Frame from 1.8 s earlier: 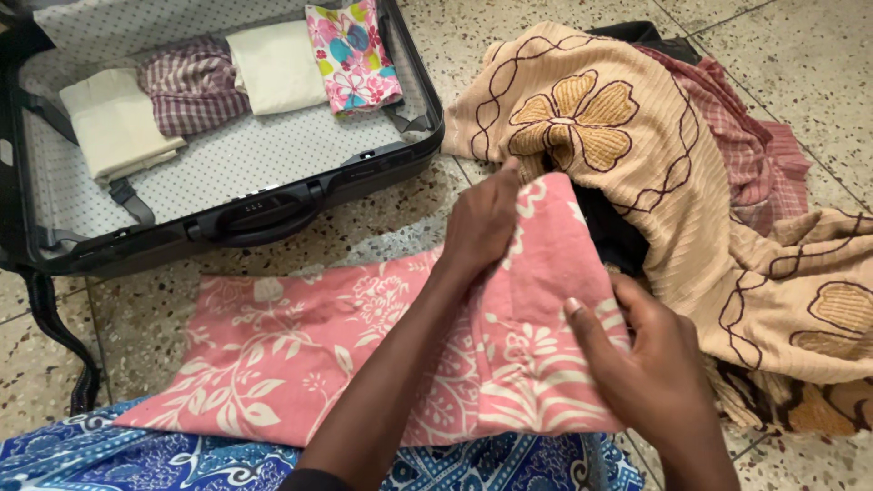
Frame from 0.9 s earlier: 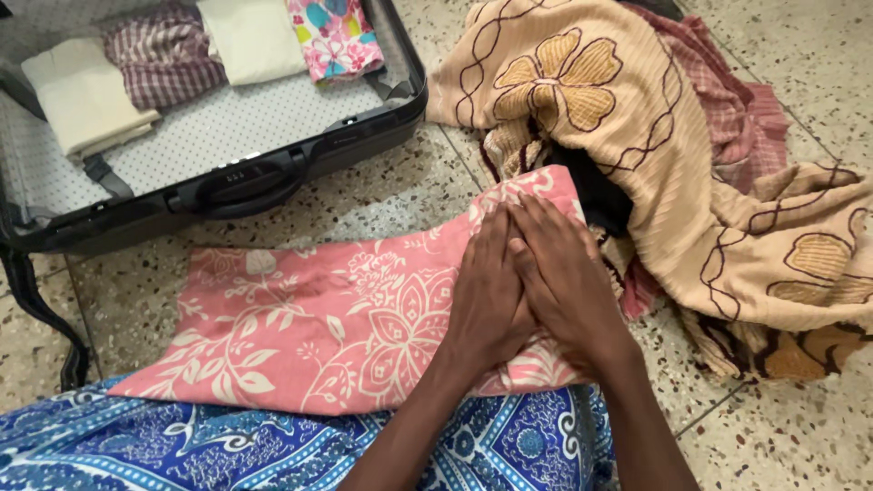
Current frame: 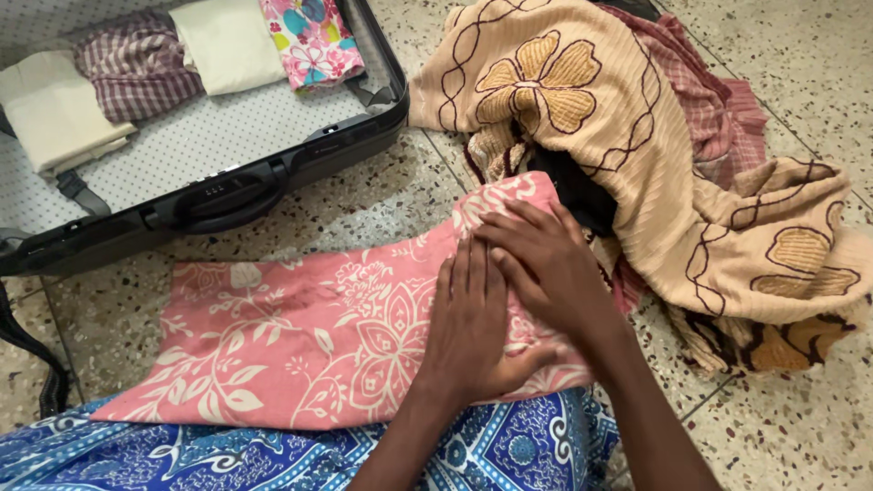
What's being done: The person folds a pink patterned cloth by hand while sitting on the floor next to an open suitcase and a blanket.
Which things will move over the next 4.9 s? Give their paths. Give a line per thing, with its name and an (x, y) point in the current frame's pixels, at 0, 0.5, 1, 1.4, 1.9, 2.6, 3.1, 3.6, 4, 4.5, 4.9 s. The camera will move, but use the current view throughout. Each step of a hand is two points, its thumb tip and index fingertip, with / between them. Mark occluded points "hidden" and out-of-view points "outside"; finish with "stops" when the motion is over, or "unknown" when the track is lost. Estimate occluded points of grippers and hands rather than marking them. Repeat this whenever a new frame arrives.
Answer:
pink floral cloth: (368, 331) (368, 329) (371, 331) (360, 336) (378, 324) (425, 305) (440, 313) (387, 319) (383, 325) (375, 324) (374, 325)
left hand: (562, 350)/(490, 247) (560, 381)/(493, 247) (532, 325)/(501, 245) (531, 312)/(493, 245) (524, 311)/(486, 243) (498, 259)/(474, 199) (531, 282)/(520, 221) (415, 248)/(472, 236) (431, 264)/(444, 269) (433, 274)/(406, 233) (447, 291)/(400, 238)
right hand: (498, 256)/(483, 231) (523, 217)/(514, 184) (552, 248)/(556, 203) (581, 257)/(590, 247) (554, 255)/(541, 252) (583, 216)/(574, 189) (581, 240)/(579, 204) (465, 269)/(464, 238) (489, 263)/(485, 239) (445, 275)/(435, 252) (478, 243)/(476, 209)

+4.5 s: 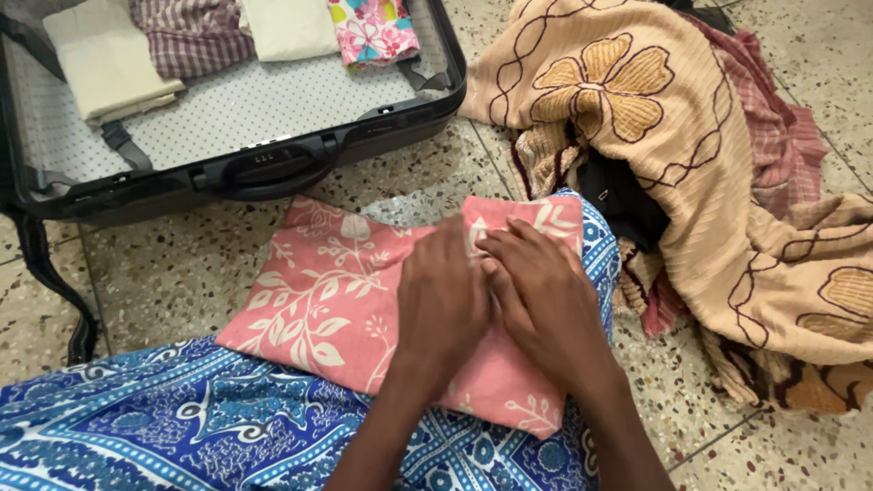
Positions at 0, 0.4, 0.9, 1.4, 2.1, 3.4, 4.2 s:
left hand: (479, 265)/(455, 220) (492, 285)/(452, 225) (522, 303)/(491, 241) (507, 299)/(496, 245) (559, 366)/(488, 251) (509, 300)/(476, 254) (465, 272)/(447, 234)
right hand: (494, 268)/(486, 243) (529, 239)/(530, 205) (524, 237)/(516, 213) (532, 268)/(531, 224) (521, 269)/(522, 226) (583, 269)/(608, 261) (508, 265)/(534, 236)

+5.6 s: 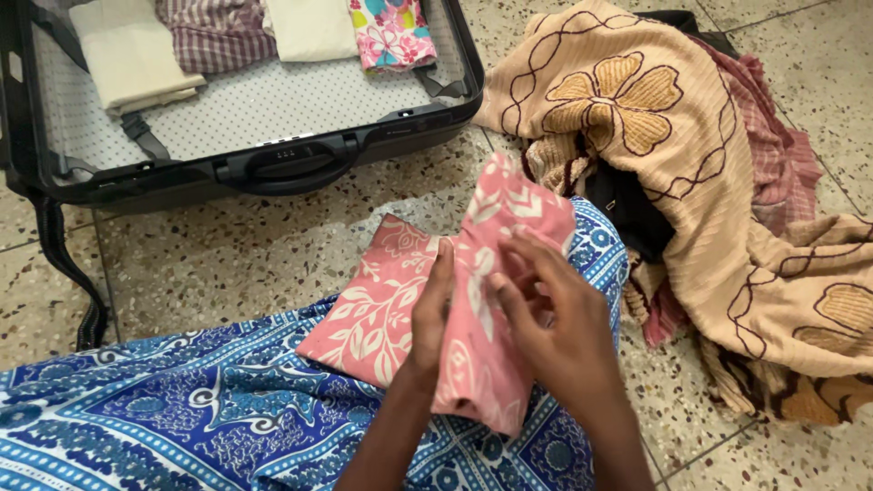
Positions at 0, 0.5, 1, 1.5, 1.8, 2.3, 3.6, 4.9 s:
pink floral cloth: (457, 300) (452, 304) (450, 308) (446, 313) (445, 315) (438, 315) (478, 289) (470, 308)
left hand: (441, 256)/(513, 257) (438, 277)/(436, 264) (442, 270)/(418, 290) (438, 277)/(423, 293) (438, 281)/(419, 278) (471, 289)/(442, 257) (457, 260)/(442, 228) (436, 276)/(448, 281)
right hand: (494, 282)/(502, 241) (517, 287)/(537, 276) (478, 292)/(473, 259) (477, 254)/(479, 231) (502, 229)/(506, 209) (507, 235)/(515, 205) (537, 245)/(567, 212) (482, 288)/(497, 260)

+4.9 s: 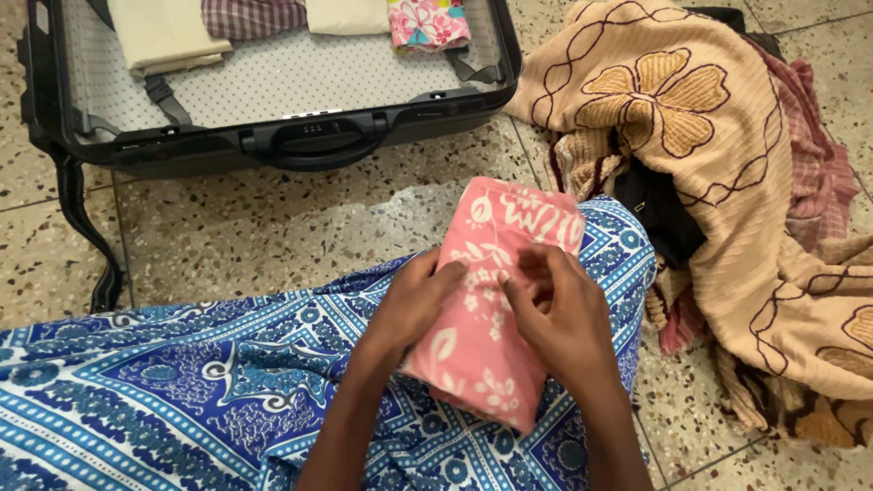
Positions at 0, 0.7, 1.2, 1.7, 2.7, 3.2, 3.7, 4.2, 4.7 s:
pink floral cloth: (494, 300) (486, 306) (486, 259) (492, 258) (472, 211) (396, 242) (349, 225) (351, 239) (350, 221)
left hand: (462, 265)/(473, 271) (468, 286)/(464, 266) (443, 293)/(451, 243) (459, 297)/(441, 263) (364, 235)/(369, 219) (288, 233)/(292, 212) (262, 228)/(254, 212) (349, 235)/(333, 205) (329, 229)/(306, 184)
right hand: (509, 282)/(526, 254) (548, 276)/(578, 253) (542, 268)/(543, 229) (573, 261)/(557, 226) (565, 218)/(566, 193) (501, 229)/(498, 222) (429, 187)/(429, 205) (359, 231)/(362, 198) (373, 216)/(385, 170)

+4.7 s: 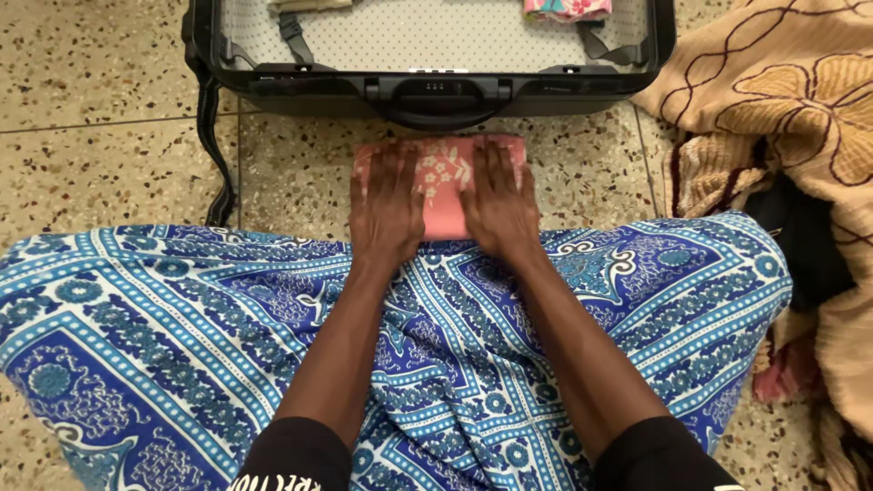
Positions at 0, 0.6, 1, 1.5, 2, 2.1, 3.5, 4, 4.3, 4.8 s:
pink floral cloth: (441, 188) (442, 194) (444, 193) (443, 194) (438, 198) (442, 200) (431, 181) (442, 206) stops
left hand: (420, 192)/(409, 147) (428, 198)/(414, 156) (423, 198)/(410, 156) (420, 200)/(403, 158) (373, 196)/(340, 186) (389, 212)/(350, 185) (365, 164)/(359, 154) (380, 181)/(374, 180) (404, 194)/(384, 174) (425, 206)/(404, 166)
right hand: (463, 187)/(482, 145) (441, 203)/(445, 161) (475, 191)/(487, 149) (455, 195)/(467, 154) (526, 175)/(535, 172) (498, 194)/(510, 182) (504, 189)/(512, 171) (515, 176)/(525, 176) (488, 181)/(499, 165) (453, 200)/(472, 158)

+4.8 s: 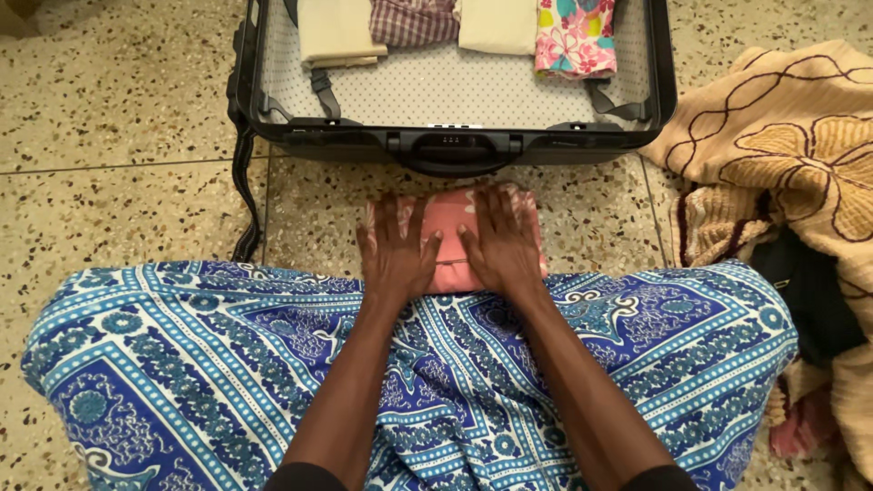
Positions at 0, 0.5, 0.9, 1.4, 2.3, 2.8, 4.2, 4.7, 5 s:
pink floral cloth: (454, 240) (452, 239) (460, 234) (464, 237) (469, 235) (439, 234) (417, 240) (443, 228) (455, 229)
left hand: (438, 237)/(419, 198) (402, 233)/(375, 216) (403, 232)/(367, 229) (398, 231)/(374, 223) (476, 242)/(460, 198) (448, 240)/(440, 223) (399, 206)/(388, 202) (393, 226)/(381, 231) (444, 223)/(430, 184)
right hand: (465, 231)/(484, 191) (479, 227)/(497, 184) (471, 232)/(498, 190) (519, 215)/(536, 223) (517, 203)/(518, 214) (460, 219)/(456, 198) (408, 253)/(418, 206) (477, 205)/(507, 198) (489, 207)/(494, 189)

